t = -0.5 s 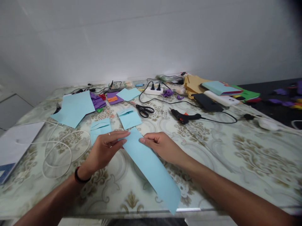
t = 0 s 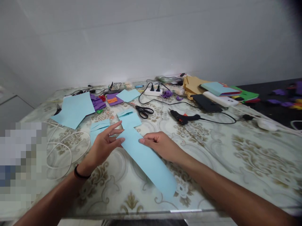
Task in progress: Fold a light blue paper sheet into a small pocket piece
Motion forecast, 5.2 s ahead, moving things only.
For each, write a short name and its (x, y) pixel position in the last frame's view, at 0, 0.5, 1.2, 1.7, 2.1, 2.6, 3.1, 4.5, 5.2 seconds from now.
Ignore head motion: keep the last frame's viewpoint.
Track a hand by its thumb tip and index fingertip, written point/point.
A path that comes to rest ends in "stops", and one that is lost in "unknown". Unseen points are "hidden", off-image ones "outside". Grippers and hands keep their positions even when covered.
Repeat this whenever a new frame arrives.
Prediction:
light blue paper sheet: (145, 159) (140, 151) (136, 146) (131, 137) (131, 137) (126, 133) (126, 132) (123, 130) (129, 136)
left hand: (126, 139)/(124, 125) (127, 142)/(125, 134) (132, 147)/(130, 154) (128, 141)/(125, 148) (131, 144)/(130, 150) (128, 140)/(127, 144) (127, 140)/(126, 143) (125, 137)/(123, 140) (127, 141)/(126, 148)
right hand: (138, 139)/(147, 149) (138, 141)/(149, 149) (138, 141)/(151, 148) (139, 139)/(147, 148) (139, 139)/(148, 148) (140, 138)/(146, 146) (139, 138)/(147, 147) (140, 137)/(144, 146) (140, 139)/(141, 146)

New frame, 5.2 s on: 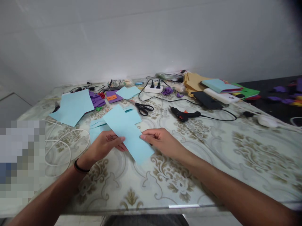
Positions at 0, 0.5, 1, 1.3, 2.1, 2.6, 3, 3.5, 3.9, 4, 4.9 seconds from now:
light blue paper sheet: (128, 133) (131, 139) (133, 142) (134, 145) (137, 156) (138, 156) (141, 160) (150, 170) (151, 177) (151, 178) (129, 148)
left hand: (127, 138)/(126, 145) (129, 140)/(127, 151) (130, 142)/(128, 152) (130, 144)/(130, 151) (130, 142)/(127, 149) (124, 136)/(126, 127) (128, 138)/(127, 137) (133, 150)/(130, 152) (136, 158)/(133, 161) (135, 159)/(132, 164) (111, 135)/(112, 140)
right hand: (140, 136)/(141, 143) (139, 138)/(144, 146) (138, 139)/(144, 146) (138, 139)/(142, 145) (137, 140)/(145, 148) (138, 140)/(146, 149) (138, 140)/(144, 148) (136, 150)/(140, 158) (134, 158)/(138, 167) (134, 159)/(137, 168) (145, 141)/(149, 146)

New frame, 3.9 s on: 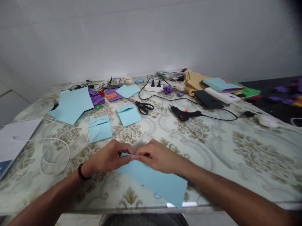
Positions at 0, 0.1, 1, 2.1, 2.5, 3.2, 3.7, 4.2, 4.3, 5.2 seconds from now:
light blue paper sheet: (150, 176) (150, 177) (129, 147) (139, 156) (130, 149) (129, 143) (131, 155) (131, 150) (132, 147) (135, 142)
left hand: (135, 157)/(132, 161) (135, 158)/(132, 163) (111, 134)/(111, 138) (127, 144)/(128, 146) (119, 137)/(118, 140) (117, 135)/(115, 138) (126, 143)/(128, 147) (119, 142)/(122, 145) (118, 140)/(119, 143) (116, 127)/(112, 115)
right hand: (134, 157)/(138, 166) (133, 158)/(137, 167) (145, 140)/(149, 145) (141, 146)/(141, 147) (147, 143)/(146, 143) (147, 135)/(146, 134) (137, 145)/(135, 147) (141, 140)/(139, 144) (142, 139)/(140, 142) (139, 136)/(142, 140)

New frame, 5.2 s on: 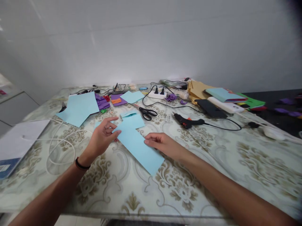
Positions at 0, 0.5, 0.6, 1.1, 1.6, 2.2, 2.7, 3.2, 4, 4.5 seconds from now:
light blue paper sheet: (139, 146) (140, 150) (139, 154) (138, 161) (125, 161) (127, 159) (129, 155) (128, 158) (128, 147) (130, 156)
left hand: (121, 131)/(118, 119) (131, 145)/(130, 142) (131, 145)/(127, 151) (132, 148)/(132, 152) (132, 150)/(124, 159) (134, 154)/(135, 146) (134, 156)/(133, 146) (134, 160)/(137, 143) (132, 143)/(129, 143) (135, 149)/(132, 153)
right hand: (143, 141)/(145, 145) (143, 141)/(146, 149) (141, 145)/(146, 153) (140, 146)/(143, 153) (140, 157)/(145, 157) (139, 159)/(143, 160) (138, 161)/(143, 161) (144, 156)/(147, 158) (141, 147)/(142, 149) (139, 152)/(143, 152)

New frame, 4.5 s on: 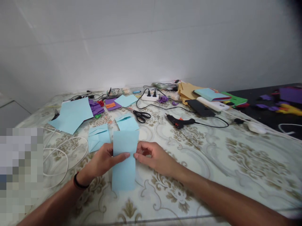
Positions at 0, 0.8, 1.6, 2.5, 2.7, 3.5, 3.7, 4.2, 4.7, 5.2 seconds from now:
light blue paper sheet: (124, 161) (129, 151) (124, 145) (108, 136) (102, 131) (136, 156) (136, 156) (135, 157) (134, 157) (130, 154)
left hand: (129, 153)/(126, 157) (126, 150)/(122, 155) (119, 141)/(119, 141) (109, 133)/(106, 130) (104, 128)/(102, 131) (131, 159)/(134, 148) (131, 159)/(132, 151) (131, 158)/(130, 152) (129, 158)/(132, 156) (128, 150)/(128, 140)
right hand: (133, 156)/(137, 156) (138, 149)/(142, 150) (136, 147)/(141, 147) (138, 154)/(142, 152) (140, 149)/(143, 149) (131, 166)/(131, 151) (130, 167)/(131, 152) (131, 165)/(131, 149) (132, 162)/(131, 145) (135, 153)/(132, 139)

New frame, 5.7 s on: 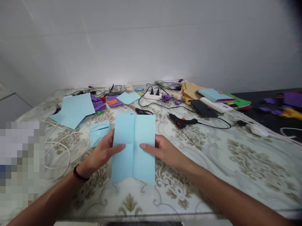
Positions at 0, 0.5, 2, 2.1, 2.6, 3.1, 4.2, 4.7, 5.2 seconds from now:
light blue paper sheet: (134, 147) (133, 154) (141, 174) (140, 173) (136, 161) (130, 150) (131, 162) (134, 175) (133, 160)
left hand: (127, 144)/(128, 133) (126, 145)/(128, 144) (123, 148)/(131, 147) (123, 145)/(130, 145) (122, 140)/(125, 136) (123, 142)/(126, 135) (121, 142)/(127, 147) (116, 152)/(132, 156) (125, 138)/(127, 138)
right hand: (140, 144)/(138, 144) (140, 144)/(138, 146) (144, 147)/(140, 146) (144, 146)/(140, 145) (144, 139)/(141, 140) (141, 142)/(143, 145) (149, 145)/(136, 146) (137, 155)/(138, 152) (140, 146)/(150, 150)

